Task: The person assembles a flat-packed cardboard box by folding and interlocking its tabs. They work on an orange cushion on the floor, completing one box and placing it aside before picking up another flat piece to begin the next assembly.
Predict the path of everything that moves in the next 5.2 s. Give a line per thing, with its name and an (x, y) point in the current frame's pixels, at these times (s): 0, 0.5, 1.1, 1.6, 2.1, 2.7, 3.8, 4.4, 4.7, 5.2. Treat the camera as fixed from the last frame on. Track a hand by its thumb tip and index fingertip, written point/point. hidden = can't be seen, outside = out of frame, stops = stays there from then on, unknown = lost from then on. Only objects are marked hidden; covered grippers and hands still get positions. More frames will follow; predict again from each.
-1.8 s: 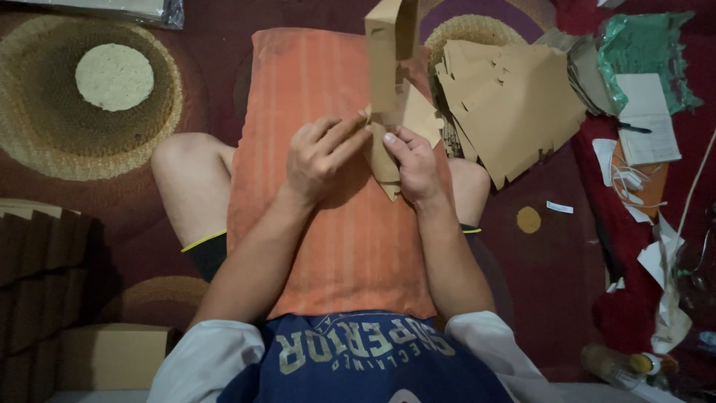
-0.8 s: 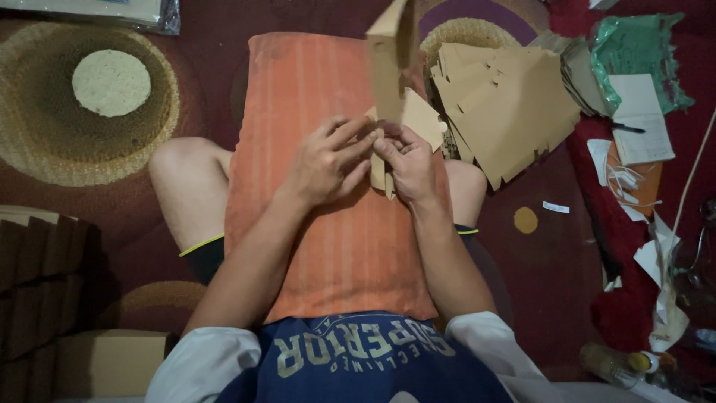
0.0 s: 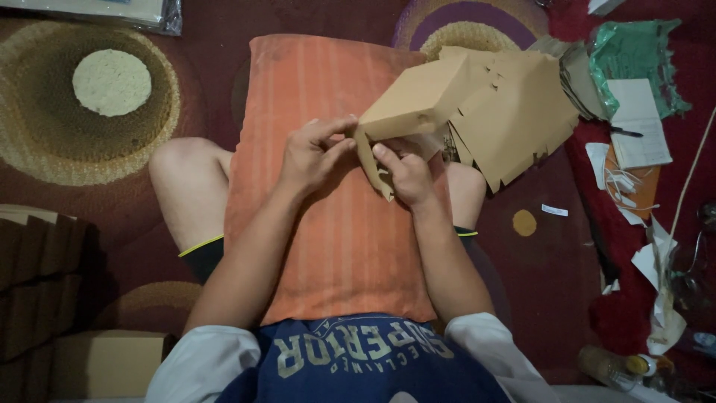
brown cardboard box: (407, 112) (393, 111) (408, 106) (424, 113) (408, 110) stops
left hand: (356, 145)/(358, 125) (352, 142)/(350, 127) (366, 160)/(358, 128) (370, 164)/(373, 154) (363, 156)/(357, 151) (364, 153)/(350, 149) (358, 145)/(346, 147) (360, 152)/(348, 152) (359, 145)/(344, 116) (360, 157)/(357, 117)
right hand: (365, 145)/(364, 148) (367, 153)/(366, 139) (392, 137)/(387, 138) (379, 148)/(389, 126) (377, 153)/(375, 144) (376, 151)/(371, 155) (376, 151)/(368, 160) (369, 160)/(368, 148) (369, 158)/(370, 144) (366, 158)/(365, 148)

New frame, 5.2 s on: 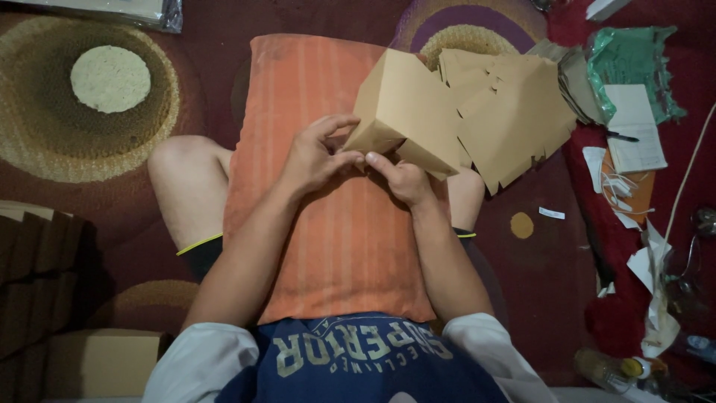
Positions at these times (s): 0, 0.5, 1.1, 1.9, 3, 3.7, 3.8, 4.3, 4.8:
brown cardboard box: (405, 112) (405, 113) (359, 96) (353, 75) (293, 120) (296, 117) (299, 115) (291, 125) (301, 118)
left hand: (361, 156)/(358, 117) (372, 164)/(362, 118) (312, 108)/(306, 105) (303, 105)/(274, 74) (376, 145)/(365, 121) (368, 142)/(351, 114) (372, 146)/(357, 114) (344, 155)/(334, 137) (362, 157)/(346, 136)
right hand: (367, 158)/(365, 148) (372, 150)/(367, 150) (392, 134)/(392, 135) (414, 130)/(431, 108) (358, 189)/(365, 141) (345, 180)/(365, 153) (346, 179)/(368, 151) (369, 160)/(363, 145) (368, 168)/(371, 155)

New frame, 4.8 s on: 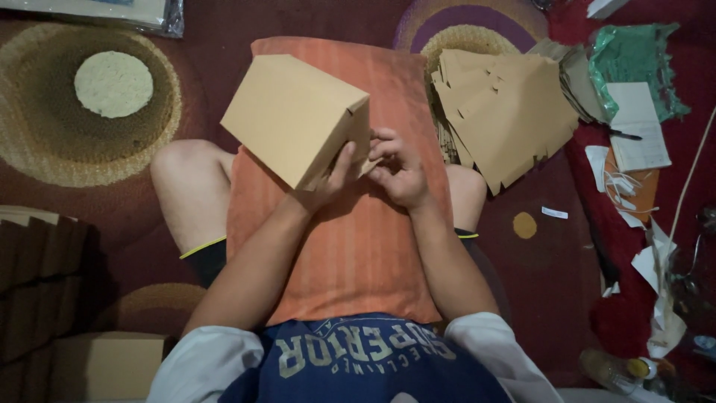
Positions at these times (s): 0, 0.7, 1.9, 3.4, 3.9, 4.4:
brown cardboard box: (300, 121) (310, 116) (313, 114) (312, 112) (323, 103) (347, 86)
left hand: (361, 158)/(345, 138) (384, 154)/(371, 143) (386, 148)/(372, 133) (374, 159)/(364, 149) (376, 158)/(357, 165) (379, 168)/(375, 159)
right hand: (366, 170)/(370, 157) (374, 157)/(384, 157) (366, 158)/(377, 160) (353, 165)/(361, 145) (370, 154)/(390, 133) (395, 133)/(397, 136)

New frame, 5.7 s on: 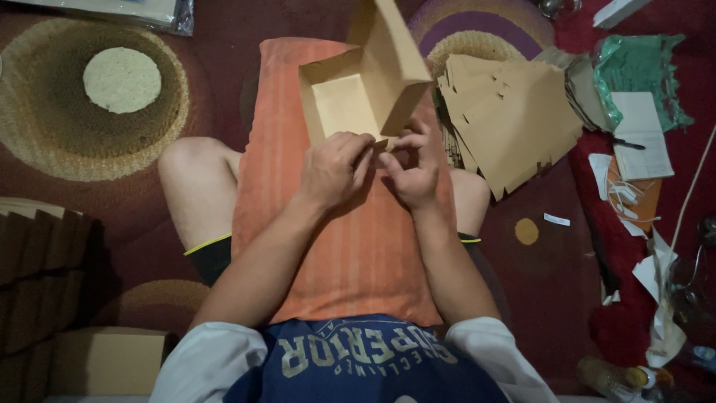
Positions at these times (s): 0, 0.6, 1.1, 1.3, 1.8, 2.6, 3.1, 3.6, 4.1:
brown cardboard box: (367, 87) (347, 84) (339, 87) (343, 82) (341, 89) (326, 86) (331, 84) (339, 90) (338, 86)
left hand: (369, 148)/(372, 148) (374, 151)/(375, 153) (377, 149)/(376, 145) (381, 152)/(380, 145) (380, 149)/(377, 144) (380, 143)/(377, 136) (395, 146)/(373, 157) (377, 153)/(378, 147) (375, 151)/(371, 151)
right hand: (379, 150)/(393, 144) (382, 153)/(388, 146) (388, 149)/(395, 152) (394, 146)/(399, 148) (392, 147)/(403, 148) (386, 155)/(385, 142) (390, 146)/(395, 133) (385, 147)/(396, 134) (384, 151)/(392, 128)

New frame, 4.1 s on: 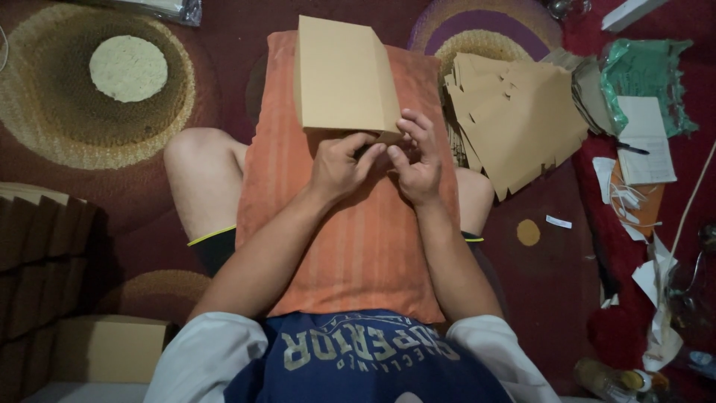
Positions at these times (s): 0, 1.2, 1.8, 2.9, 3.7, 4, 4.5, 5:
brown cardboard box: (347, 78) (362, 81) (399, 91) (389, 102) (411, 130) (410, 125) (398, 108) (397, 105)
left hand: (381, 145)/(378, 145) (395, 162)/(395, 136) (330, 113)/(324, 105) (342, 120)/(342, 90) (375, 176)/(389, 130) (380, 170)/(385, 129) (378, 156)/(371, 112) (374, 156)/(366, 96)
right hand: (390, 145)/(399, 123) (396, 140)/(426, 109) (416, 126)/(443, 106) (444, 129)/(447, 98) (453, 125)/(454, 115) (446, 127)/(455, 122) (387, 148)/(405, 126) (387, 145)/(399, 127)

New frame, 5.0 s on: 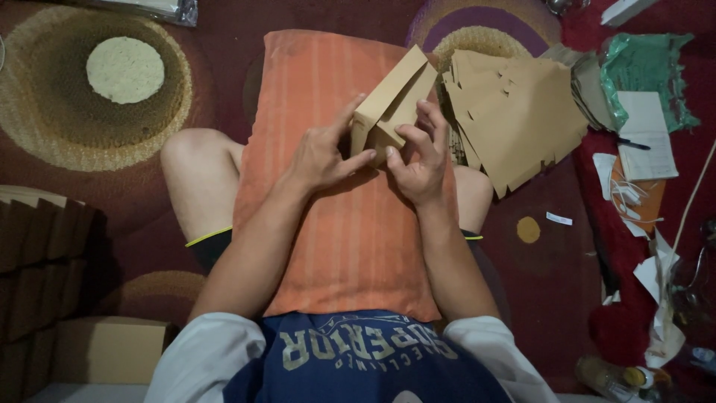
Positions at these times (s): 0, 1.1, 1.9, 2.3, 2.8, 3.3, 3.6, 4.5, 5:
brown cardboard box: (394, 105) (394, 102) (381, 102) (374, 97) (374, 98) (384, 87) (471, 73) outside hidden
left hand: (372, 156)/(362, 97) (380, 160)/(380, 104) (377, 150)/(357, 100) (372, 143)/(340, 94) (365, 138)/(336, 91) (370, 135)/(344, 82) (439, 137)/(433, 90) outside outside
right hand: (385, 146)/(397, 127) (388, 143)/(395, 118) (369, 170)/(388, 118) (367, 182)/(371, 131) (410, 132)/(406, 120) (417, 129)/(418, 116) (493, 152)/(495, 142) (588, 221)/(581, 215) (586, 214)/(576, 207)

